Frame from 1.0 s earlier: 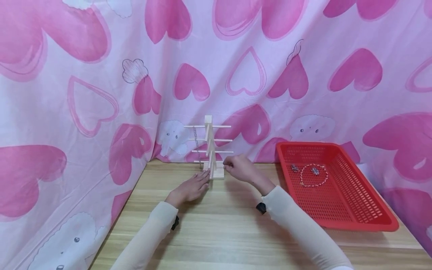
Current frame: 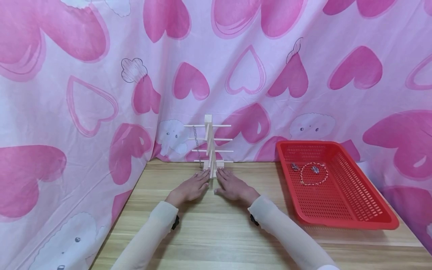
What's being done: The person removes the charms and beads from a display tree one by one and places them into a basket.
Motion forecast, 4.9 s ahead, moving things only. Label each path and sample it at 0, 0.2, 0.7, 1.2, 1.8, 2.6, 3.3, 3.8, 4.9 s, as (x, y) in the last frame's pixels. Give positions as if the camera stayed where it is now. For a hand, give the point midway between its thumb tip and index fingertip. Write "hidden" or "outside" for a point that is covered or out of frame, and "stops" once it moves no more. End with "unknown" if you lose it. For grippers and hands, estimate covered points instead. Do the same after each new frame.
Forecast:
silver chain necklace with pendant: (198, 149) (198, 149) (198, 149) (198, 149) (197, 148) (196, 148) (187, 148) (187, 150) (189, 159)
left hand: (209, 180) (210, 179) (201, 169) (188, 141) (195, 130) (193, 129) (182, 128) (180, 130) (184, 135)

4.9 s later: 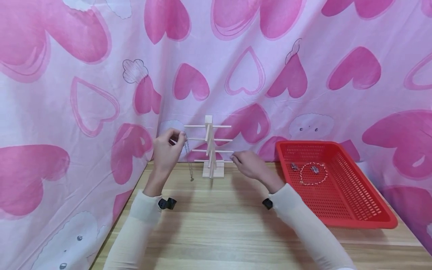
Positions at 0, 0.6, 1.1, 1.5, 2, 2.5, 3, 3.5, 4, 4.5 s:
silver chain necklace with pendant: (189, 159) (211, 159) (239, 159) (255, 155) (272, 148) (288, 147) (302, 155) (316, 169) (318, 190) (317, 203)
left hand: (184, 135) (209, 135) (240, 134) (261, 128) (281, 122) (301, 117) (318, 124) (335, 141) (343, 166) (339, 183)
right hand: (233, 162) (266, 150) (311, 149) (335, 156) (352, 161) (350, 168) (347, 170) stops

